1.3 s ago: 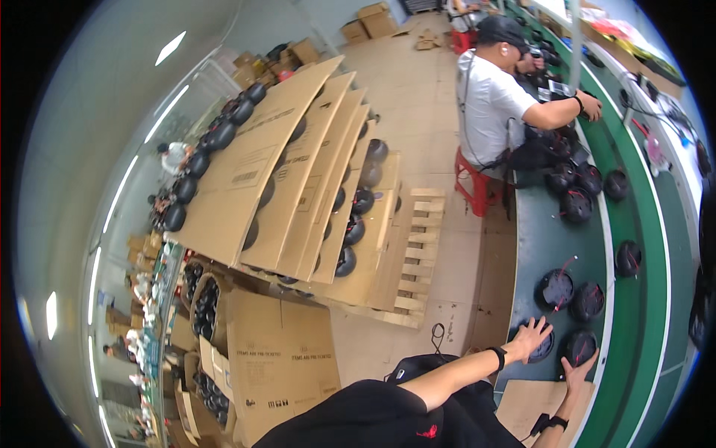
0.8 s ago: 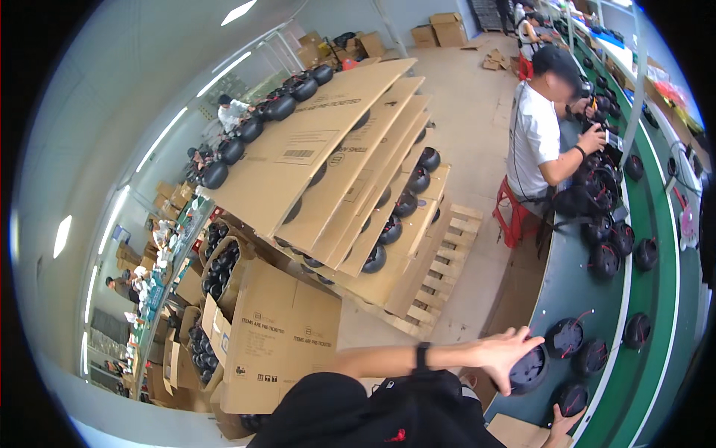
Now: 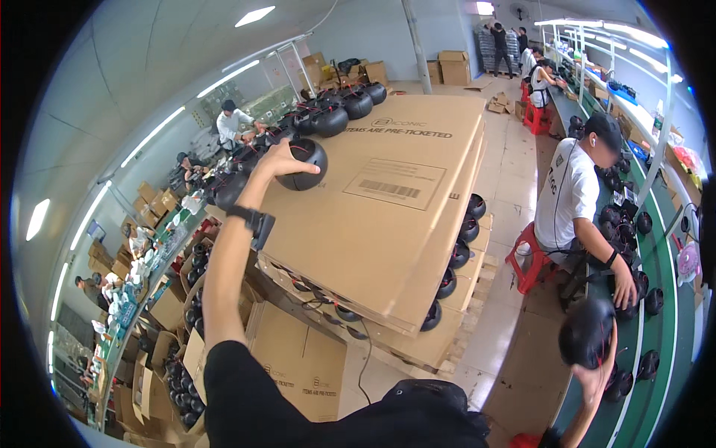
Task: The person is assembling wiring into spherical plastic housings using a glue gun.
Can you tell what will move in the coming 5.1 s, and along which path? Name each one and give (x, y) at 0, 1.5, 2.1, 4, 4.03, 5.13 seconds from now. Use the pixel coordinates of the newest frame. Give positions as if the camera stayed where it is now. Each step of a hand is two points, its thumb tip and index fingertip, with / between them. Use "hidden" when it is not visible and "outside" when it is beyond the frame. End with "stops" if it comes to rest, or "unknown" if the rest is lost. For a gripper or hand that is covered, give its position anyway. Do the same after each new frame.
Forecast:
black spherical housing: (302, 165) (301, 165) (280, 165) (266, 160) stops
black spherical housing: (586, 334) (327, 138) (302, 134) stops
black spherical housing: hidden hidden hidden (521, 351) (496, 339) (227, 211)
black spherical housing: (619, 383) hidden hidden (612, 383) (610, 378) (403, 81)
left hand: (315, 173)/(291, 145) (294, 174)/(264, 160) (272, 179)/(249, 161) (509, 396)/(479, 309) (482, 387)/(437, 288) (240, 245)/(204, 237)
right hand: (573, 370)/(615, 321) (320, 145)/(342, 133) (296, 206)/(302, 212) (601, 382)/(613, 381) (599, 380)/(610, 378) (402, 83)/(407, 73)

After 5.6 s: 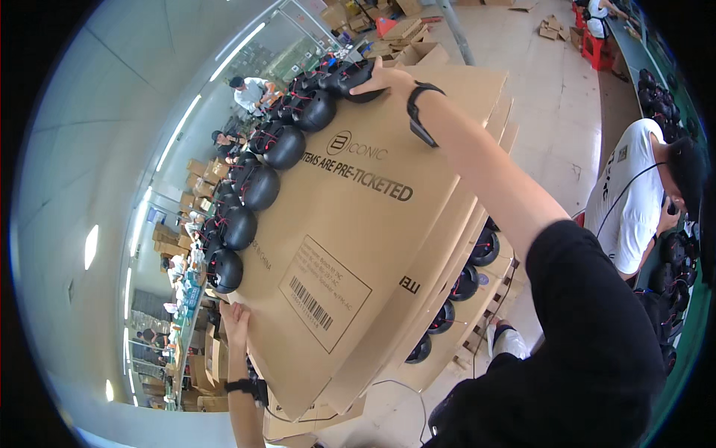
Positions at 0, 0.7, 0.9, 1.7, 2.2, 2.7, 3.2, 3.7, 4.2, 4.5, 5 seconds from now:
left hand: (244, 312)/(222, 301) (519, 345)/(525, 338) (531, 371)/(533, 365) outside outside outside outside outside outside outside outside
right hand: (349, 94)/(373, 59) (567, 439)/(571, 433) outside outside outside outside outside outside outside outside outside

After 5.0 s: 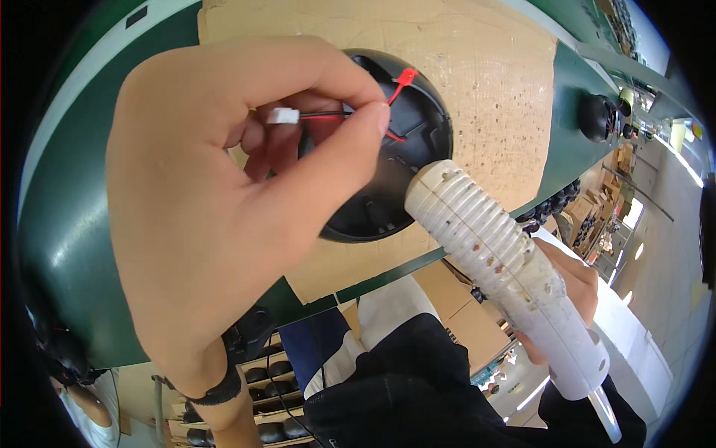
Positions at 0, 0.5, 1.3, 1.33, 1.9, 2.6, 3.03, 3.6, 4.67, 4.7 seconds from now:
black spherical housing: (375, 146) (365, 196) (371, 170) (365, 172) (345, 149) (270, 145) (469, 116) stops
black spherical housing: hidden hidden hidden hidden hidden hidden hidden (188, 219) (219, 293) (219, 293)
white hot glue gun: (512, 276) (493, 267) (504, 269) (503, 267) (517, 274) (578, 231) (584, 245) (533, 272) (480, 321) (484, 320)
left hand: (351, 136)/(354, 120) (386, 94)/(403, 75) (329, 109)/(336, 80) (327, 109)/(334, 81) (312, 242)/(250, 103) (332, 227)/(176, 150) unknown
right hand: (496, 303)/(505, 276) (483, 289)/(499, 267) (491, 297)/(511, 278) (491, 299)/(510, 280) (504, 315)/(507, 279) (573, 296)/(547, 234) (564, 300)/(556, 255) (524, 326)/(503, 292) (459, 345)/(430, 316) (470, 352)/(444, 325)

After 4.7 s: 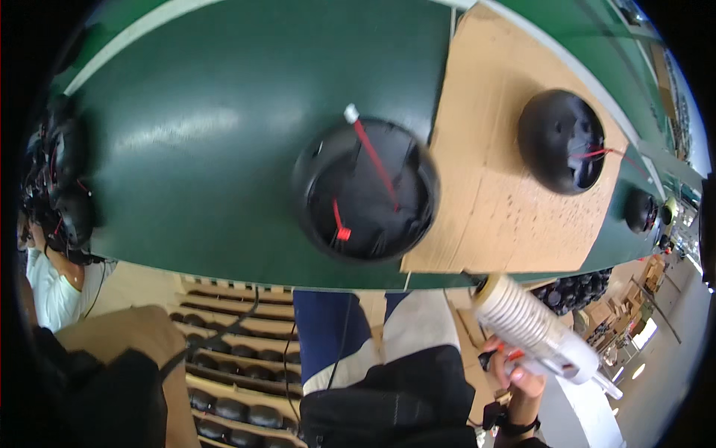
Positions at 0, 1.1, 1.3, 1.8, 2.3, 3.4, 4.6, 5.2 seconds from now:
black spherical housing: (366, 189) (403, 219) (397, 222) (392, 222) (401, 217) hidden (319, 255) (344, 272)
white hot glue gun: (539, 332) (428, 337) (427, 331) (432, 336) (451, 332) (487, 336) (598, 313) hidden
left hand: (139, 276)/(134, 228) (385, 199)/(386, 186) (384, 202)/(383, 188) (369, 214)/(371, 200) (355, 304)/(358, 269) (486, 217)/(498, 207) (342, 304)/(261, 218) (383, 294)/(294, 246)
right hand: (521, 360)/(500, 333) (450, 363)/(458, 337) (452, 357)/(462, 335) (459, 366)/(469, 346) (473, 373)/(473, 340) (499, 378)/(510, 348) (558, 330)/(573, 307) (525, 194)/(565, 140)

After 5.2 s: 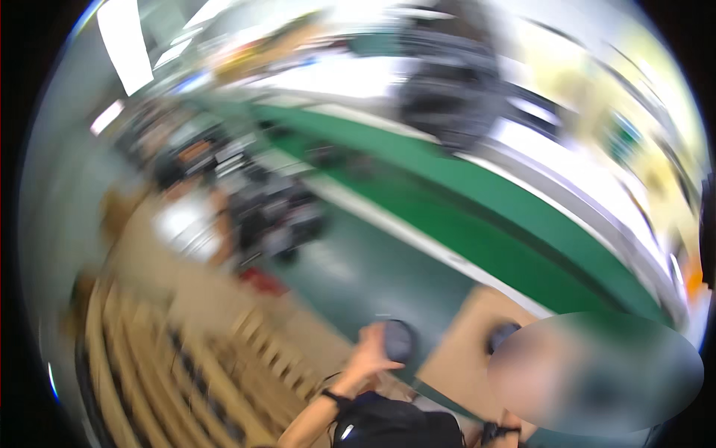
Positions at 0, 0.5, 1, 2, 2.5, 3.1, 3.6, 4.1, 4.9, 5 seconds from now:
black spherical housing: (503, 339) (414, 349) (260, 337) (86, 369) (86, 369) hidden hidden hidden hidden hidden
black spherical housing: (393, 342) (193, 410) (100, 408) (98, 407) (95, 402) hidden hidden hidden hidden hidden
left hand: (399, 364)/(384, 322) (222, 432)/(166, 399) (101, 400)/(98, 414) (105, 414)/(106, 428) (128, 424)/(123, 424) (116, 403)/(106, 388) (307, 421)/(315, 424) (422, 398)/(486, 373) outside/(505, 411) outside/(505, 412)
right hand: (490, 361)/(527, 338) (437, 320)/(462, 283) (290, 357)/(296, 293) (98, 366)/(98, 352) (256, 359)/(265, 361) (459, 419)/(454, 425) (469, 419)/(464, 422) (523, 425)/(494, 388) (502, 377)/(492, 400) (502, 377)/(493, 400)

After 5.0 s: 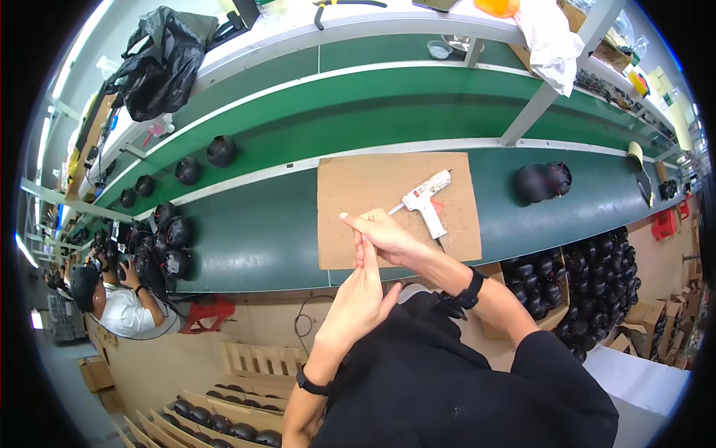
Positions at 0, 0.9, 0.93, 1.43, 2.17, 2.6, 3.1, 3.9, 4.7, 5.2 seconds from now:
left hand: (401, 292)/(365, 240) (301, 260)/(300, 239) (307, 257)/(307, 237) (398, 286)/(401, 267) (347, 216)/(343, 220) (387, 248)/(382, 253) (392, 260)/(389, 260) (443, 338)/(433, 342) (426, 354)/(433, 346) (253, 362)/(250, 362)
right hand: (343, 216)/(357, 241) (395, 187)/(419, 222) (399, 184)/(423, 222) (333, 329)/(330, 297) (360, 284)/(397, 283) (290, 344)/(284, 328) (326, 212)/(331, 211) (344, 376)/(374, 353) (390, 184)/(402, 188) (472, 164)/(472, 179)

